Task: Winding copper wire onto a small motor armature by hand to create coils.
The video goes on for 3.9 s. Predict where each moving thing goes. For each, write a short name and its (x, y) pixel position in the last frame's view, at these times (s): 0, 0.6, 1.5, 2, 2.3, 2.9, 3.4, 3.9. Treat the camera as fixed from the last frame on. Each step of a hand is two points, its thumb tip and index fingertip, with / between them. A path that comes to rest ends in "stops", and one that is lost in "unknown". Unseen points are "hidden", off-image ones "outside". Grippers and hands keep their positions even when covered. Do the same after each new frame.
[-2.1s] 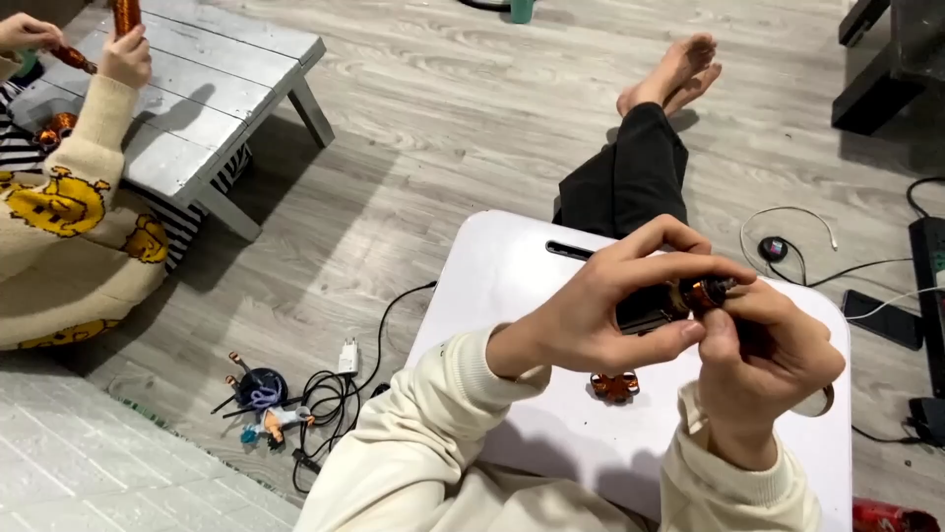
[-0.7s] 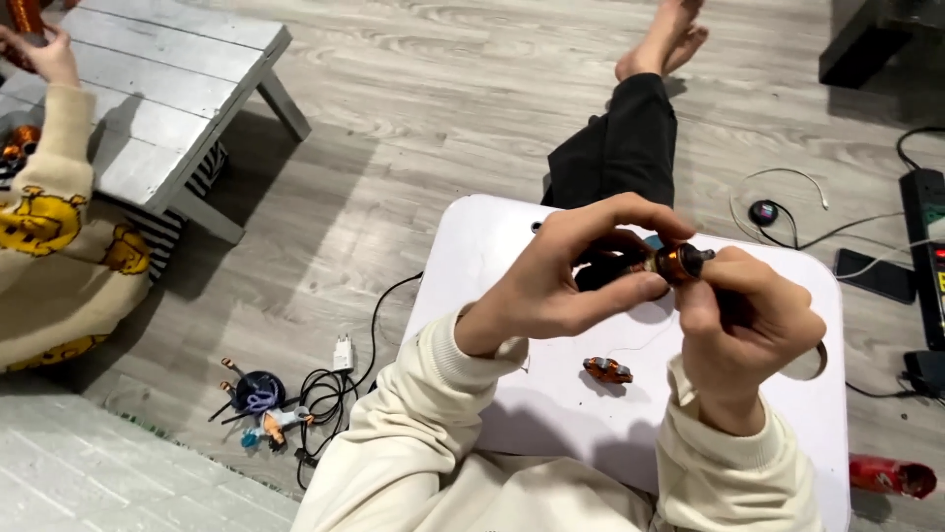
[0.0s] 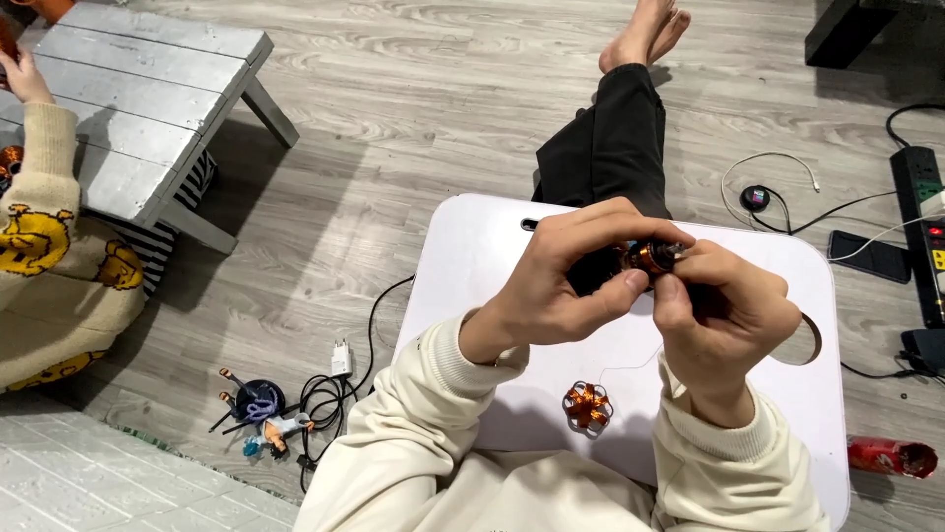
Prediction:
black cylindrical armature with copper winding: (638, 257) (638, 264) (657, 262) (652, 266) (659, 255) (661, 247) (649, 258) (656, 261)
left hand: (638, 290)/(681, 246) (640, 302)/(679, 241) (641, 266)/(686, 225) (655, 298)/(692, 230) (664, 281)/(696, 220) (655, 266)/(680, 216) (655, 295)/(686, 228) (650, 279)/(690, 236)
right hand: (662, 285)/(669, 285) (665, 284)/(672, 286) (676, 289)/(681, 282) (674, 286)/(681, 278) (683, 272)/(688, 277) (678, 270)/(680, 270) (674, 280)/(676, 277) (681, 268)/(689, 266)

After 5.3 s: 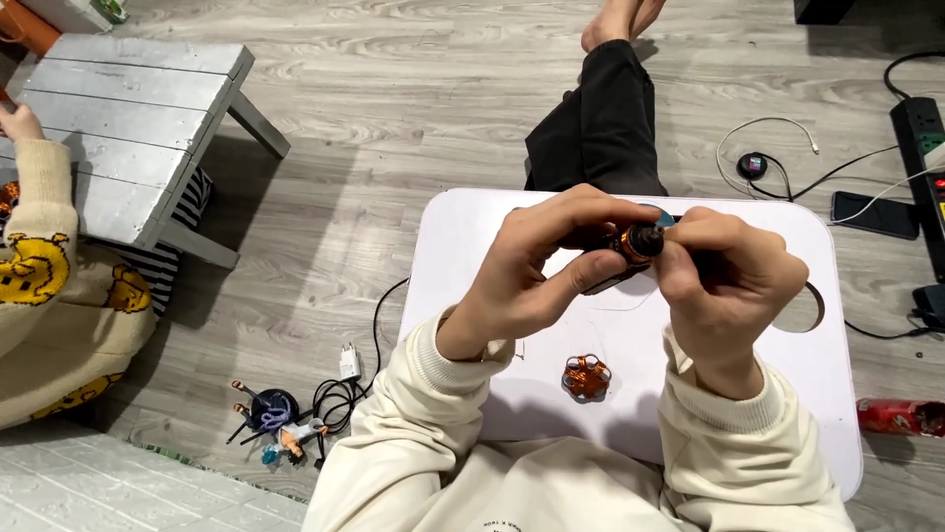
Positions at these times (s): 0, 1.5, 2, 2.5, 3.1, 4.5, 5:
black cylindrical armature with copper winding: (631, 244) (633, 232) (605, 241) (615, 243) (604, 245) (628, 236) (624, 242)
left hand: (626, 265)/(646, 217) (623, 242)/(659, 183) (607, 271)/(646, 224) (607, 261)/(660, 212) (592, 263)/(642, 214) (618, 249)/(650, 201) (608, 249)/(639, 202)
right hand: (658, 249)/(663, 250) (659, 244)/(662, 241) (630, 262)/(633, 247) (639, 264)/(640, 257) (624, 266)/(629, 255) (644, 260)/(645, 262) (638, 250)/(637, 266)

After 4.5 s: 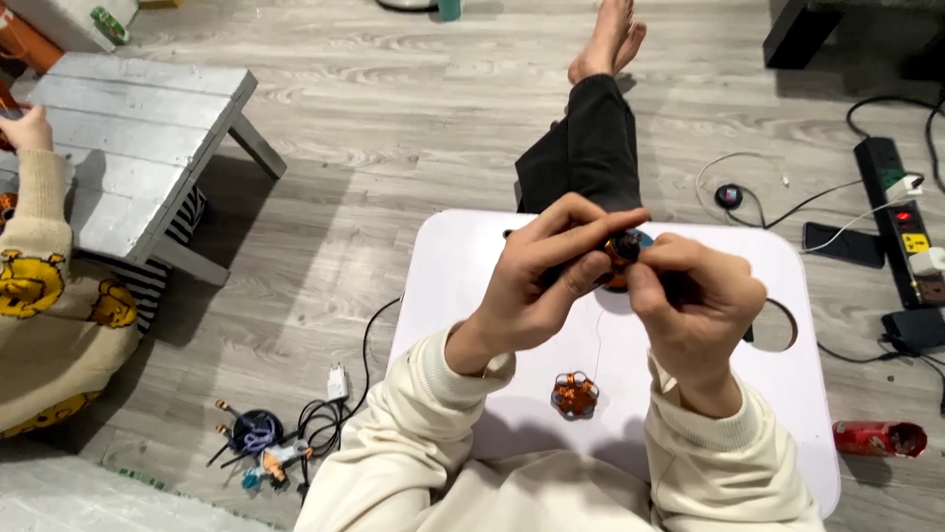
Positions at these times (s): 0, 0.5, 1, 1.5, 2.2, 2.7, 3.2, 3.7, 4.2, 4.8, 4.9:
black cylindrical armature with copper winding: (619, 250) (615, 255) (614, 256) (620, 247) (599, 265) (599, 265) (617, 259) (619, 254) (618, 258) (625, 261) (627, 267)
left hand: (610, 260)/(639, 218) (601, 260)/(629, 218) (614, 273)/(642, 224) (620, 270)/(642, 211) (591, 293)/(623, 245) (592, 290)/(628, 248) (615, 282)/(643, 223) (615, 269)/(640, 220) (602, 263)/(645, 226) (616, 274)/(646, 230) (616, 277)/(653, 236)
right hand: (633, 273)/(634, 275) (628, 263)/(627, 279) (623, 266)/(630, 288) (637, 270)/(639, 270) (621, 285)/(629, 286) (620, 288)/(627, 283) (638, 284)/(638, 281) (640, 276)/(638, 279) (638, 277)/(639, 278) (646, 284)/(647, 276) (650, 283)/(655, 280)

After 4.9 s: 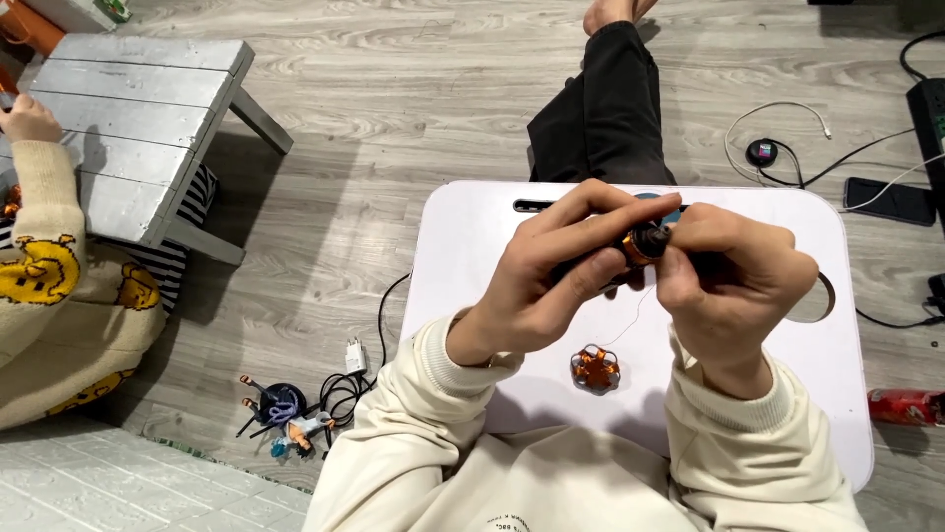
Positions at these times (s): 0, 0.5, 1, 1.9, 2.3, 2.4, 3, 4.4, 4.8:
black cylindrical armature with copper winding: (636, 244) (613, 254) (606, 257) (599, 244) (599, 247) (601, 247) (624, 235) (588, 258) (597, 256)
left hand: (623, 256)/(664, 208) (603, 280)/(649, 226) (601, 278)/(640, 239) (598, 272)/(642, 231) (592, 279)/(632, 243) (592, 279)/(633, 239) (613, 249)/(651, 201) (594, 275)/(633, 238) (602, 269)/(640, 221)
right hand: (664, 259)/(668, 256) (645, 269)/(651, 261) (626, 263)/(639, 276) (629, 261)/(631, 249) (629, 263)/(637, 261) (631, 261)/(635, 256) (643, 259)/(643, 253) (606, 267)/(613, 283) (616, 272)/(622, 282)

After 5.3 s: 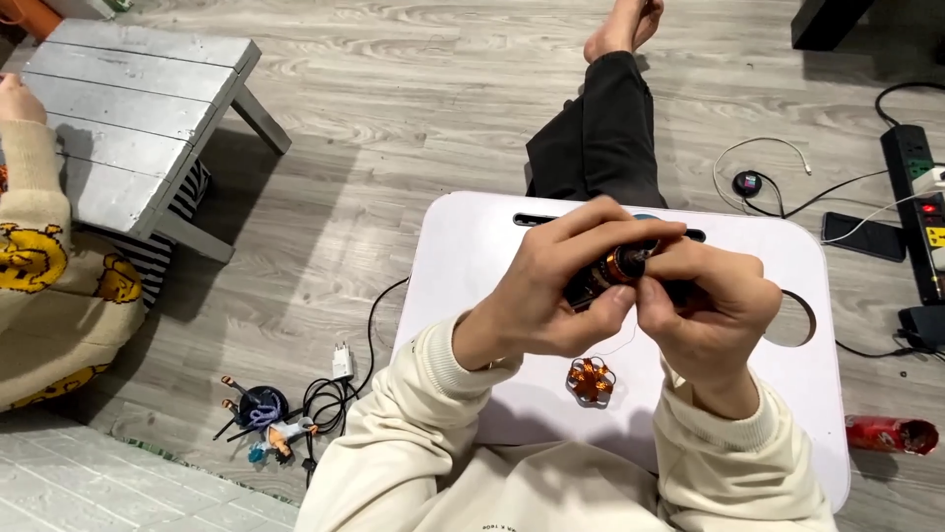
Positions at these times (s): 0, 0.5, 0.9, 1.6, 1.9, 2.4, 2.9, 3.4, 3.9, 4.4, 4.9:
black cylindrical armature with copper winding: (614, 266) (641, 249) (633, 250) (621, 257) (619, 259) (621, 263) (620, 266) (638, 255) (635, 258) (620, 264) (638, 258)
left hand: (622, 306)/(672, 230) (633, 275)/(661, 218) (632, 271)/(666, 228) (619, 278)/(649, 238) (614, 277)/(648, 242) (612, 273)/(658, 255) (636, 296)/(673, 239) (644, 288)/(658, 231) (630, 283)/(668, 234) (614, 299)/(655, 248) (629, 278)/(677, 224)
right hand: (643, 290)/(643, 279) (662, 271)/(662, 271) (660, 273)/(664, 274) (646, 274)/(647, 274) (641, 277)/(644, 277) (638, 286)/(644, 281) (649, 285)/(651, 274) (654, 282)/(658, 274) (648, 285)/(655, 281) (635, 291)/(642, 282) (652, 285)/(654, 275)

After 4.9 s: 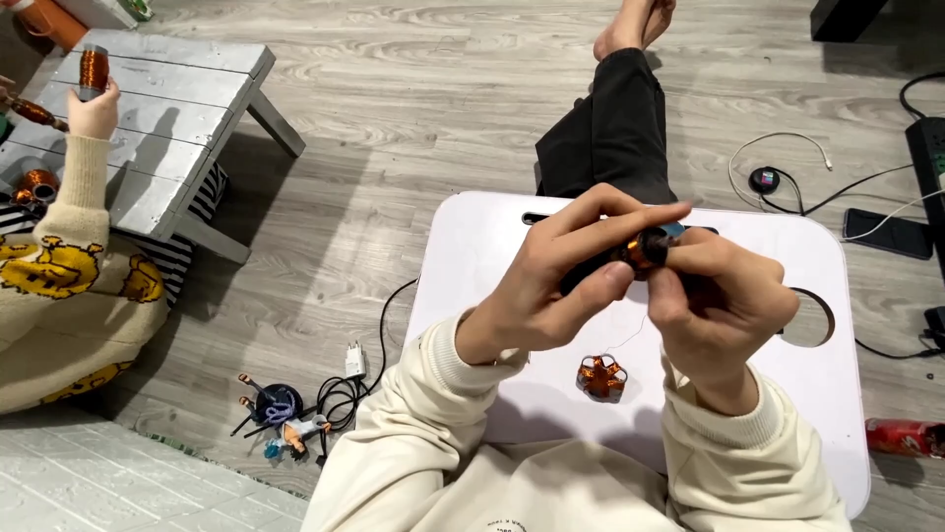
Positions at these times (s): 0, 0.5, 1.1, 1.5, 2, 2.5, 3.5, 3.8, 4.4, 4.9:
round six-pole stator with copper coils: (601, 375) (601, 375) (601, 375) (601, 375) (601, 375) (601, 375) (614, 373) (614, 382) (617, 440) (617, 440)
left hand: (627, 273)/(676, 215) (626, 275)/(665, 212) (640, 270)/(665, 204) (635, 256)/(649, 199) (635, 267)/(630, 221) (638, 267)/(638, 217) (626, 258)/(646, 222) (628, 245)/(658, 221) (645, 271)/(655, 229) (652, 285)/(656, 229)
right hand: (655, 278)/(656, 268) (648, 270)/(657, 272) (659, 266)/(659, 263) (654, 243)/(658, 265) (658, 261)/(657, 253) (659, 265)/(662, 255) stops

